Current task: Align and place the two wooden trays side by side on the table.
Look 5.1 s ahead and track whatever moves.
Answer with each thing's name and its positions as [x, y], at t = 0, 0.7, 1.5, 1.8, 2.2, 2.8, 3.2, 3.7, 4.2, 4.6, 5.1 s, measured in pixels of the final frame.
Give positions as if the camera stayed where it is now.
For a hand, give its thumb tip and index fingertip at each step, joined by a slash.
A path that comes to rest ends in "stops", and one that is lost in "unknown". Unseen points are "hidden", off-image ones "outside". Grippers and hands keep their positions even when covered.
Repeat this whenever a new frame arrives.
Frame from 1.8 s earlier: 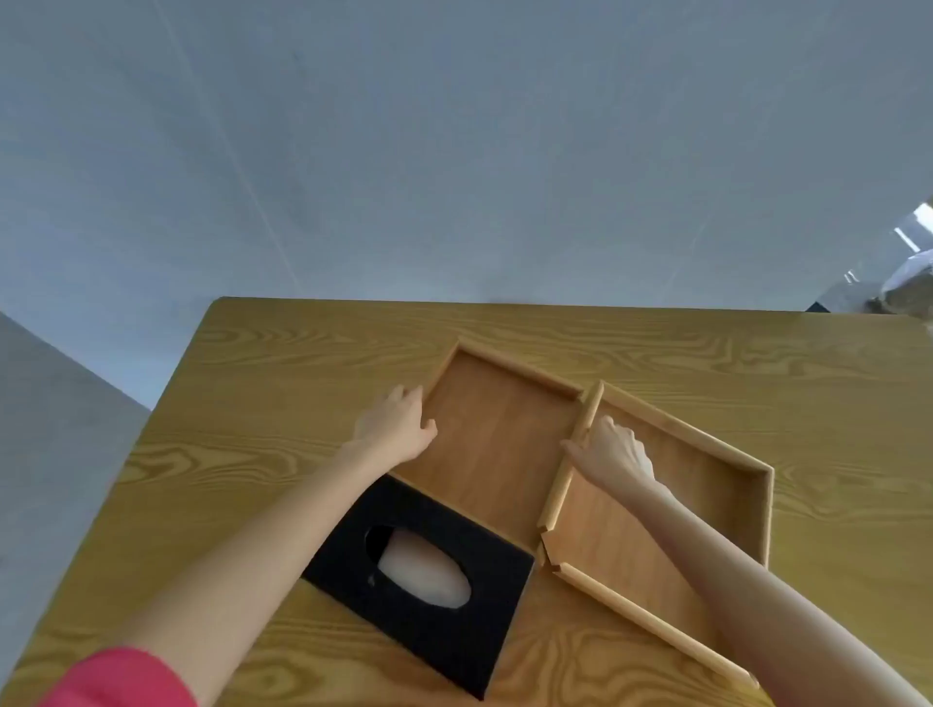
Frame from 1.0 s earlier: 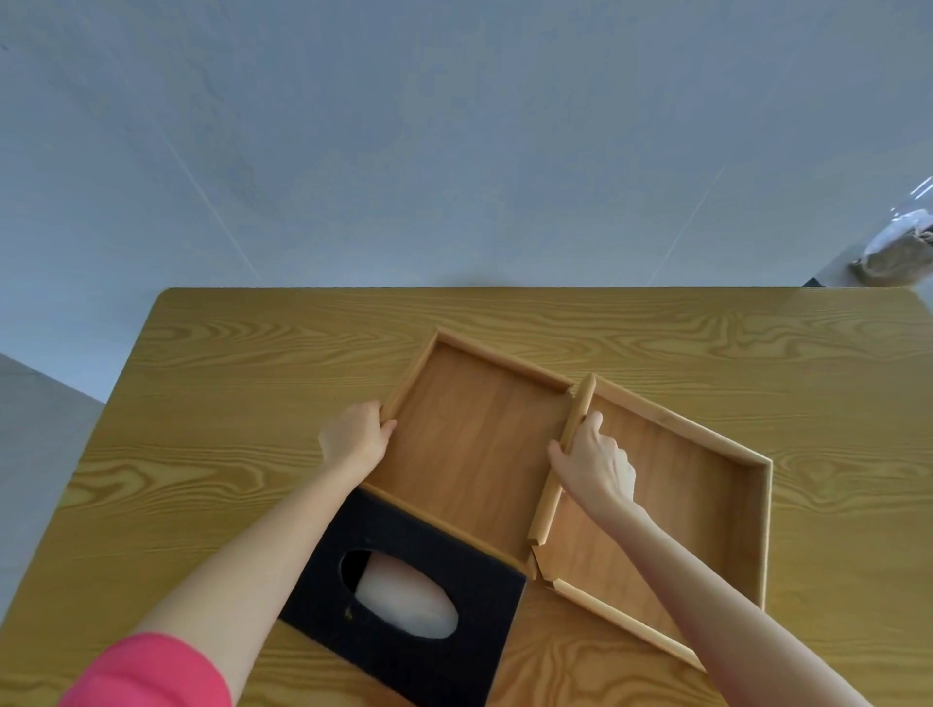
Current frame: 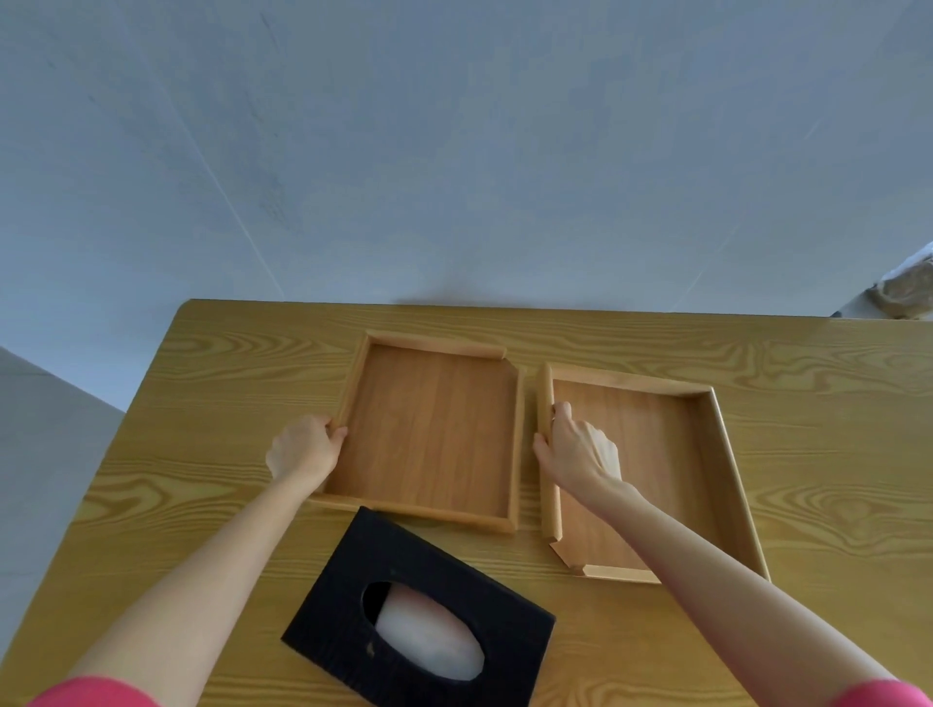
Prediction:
square wooden tray: [429, 429] [427, 428] [430, 427] [430, 428] [422, 428] [401, 400] [394, 434] [402, 454] [408, 449] [408, 445] [412, 403]
square wooden tray: [644, 469] [634, 471] [636, 480] [638, 477] [634, 471] [625, 452] [626, 454] [611, 470] [609, 466] [607, 461] [593, 409]
left hand: [343, 419]/[326, 415] [337, 429]/[325, 420] [488, 450]/[476, 428] [526, 479]/[506, 455] [515, 497]/[501, 471] [430, 493]/[437, 458] [366, 536]/[387, 504] [336, 554]/[364, 529] [363, 534]/[389, 502] [399, 532]/[433, 493] [407, 483]/[442, 453]
right hand: [545, 427]/[558, 419] [535, 433]/[543, 437] [558, 559]/[561, 495] [586, 594]/[580, 548] [575, 588]/[570, 564] [557, 523]/[548, 505] [557, 519]/[547, 502] [561, 570]/[551, 550] [557, 570]/[545, 533] [581, 555]/[564, 500] [572, 489]/[555, 442]

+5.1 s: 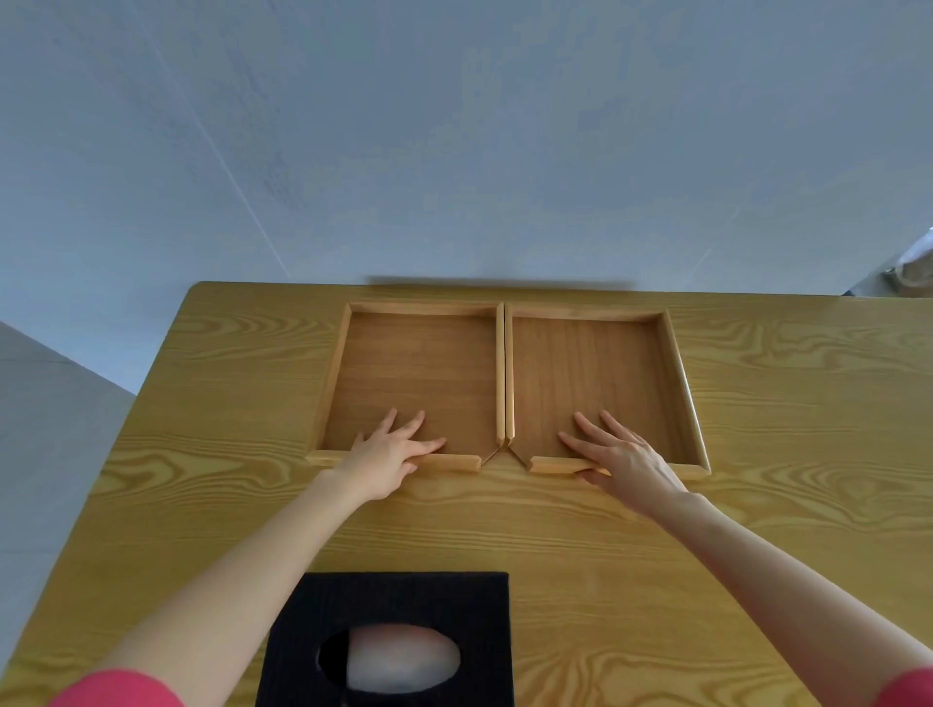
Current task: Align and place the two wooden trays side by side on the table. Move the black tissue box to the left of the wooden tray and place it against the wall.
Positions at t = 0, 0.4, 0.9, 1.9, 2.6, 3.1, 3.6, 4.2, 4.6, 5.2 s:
square wooden tray: [415, 380] [419, 347] stops
square wooden tray: [596, 386] [591, 350] stops
black tissue box: [389, 655] [389, 655] [389, 655] [389, 655] [405, 635] [408, 634] [339, 547] [246, 407] [218, 364] [222, 368]
left hand: [411, 458]/[445, 430] [418, 423]/[449, 397] [418, 420]/[451, 393] [370, 557]/[370, 488] [311, 648]/[284, 580] [300, 657]/[298, 612] [237, 560]/[233, 532] [151, 398]/[147, 389] [140, 353]/[131, 351] [186, 381]/[147, 346]
right hand: [574, 465]/[558, 419] [574, 429]/[556, 384] [573, 427]/[555, 383] [477, 574]/[502, 511] [456, 645]/[491, 590] [458, 639]/[478, 624] [385, 543]/[405, 519] [283, 395]/[311, 375] [253, 363]/[282, 335] [243, 388]/[257, 326]

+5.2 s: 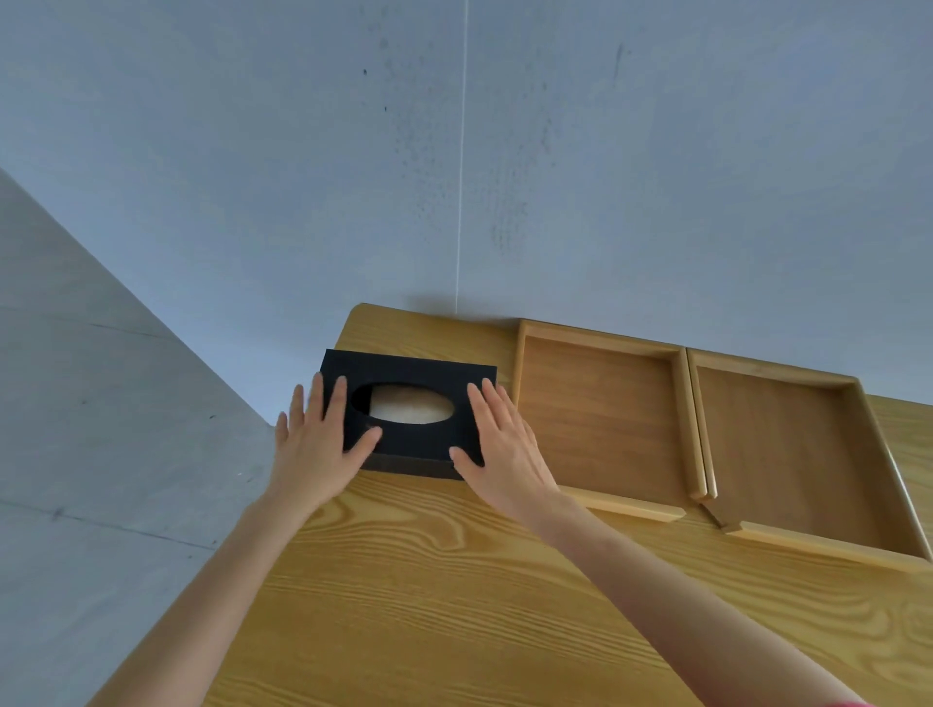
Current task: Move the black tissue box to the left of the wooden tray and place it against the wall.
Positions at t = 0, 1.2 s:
black tissue box: [407, 410] [416, 329]
left hand: [390, 426]/[343, 376] [396, 393]/[385, 312]
right hand: [451, 444]/[469, 378] [459, 375]/[467, 320]

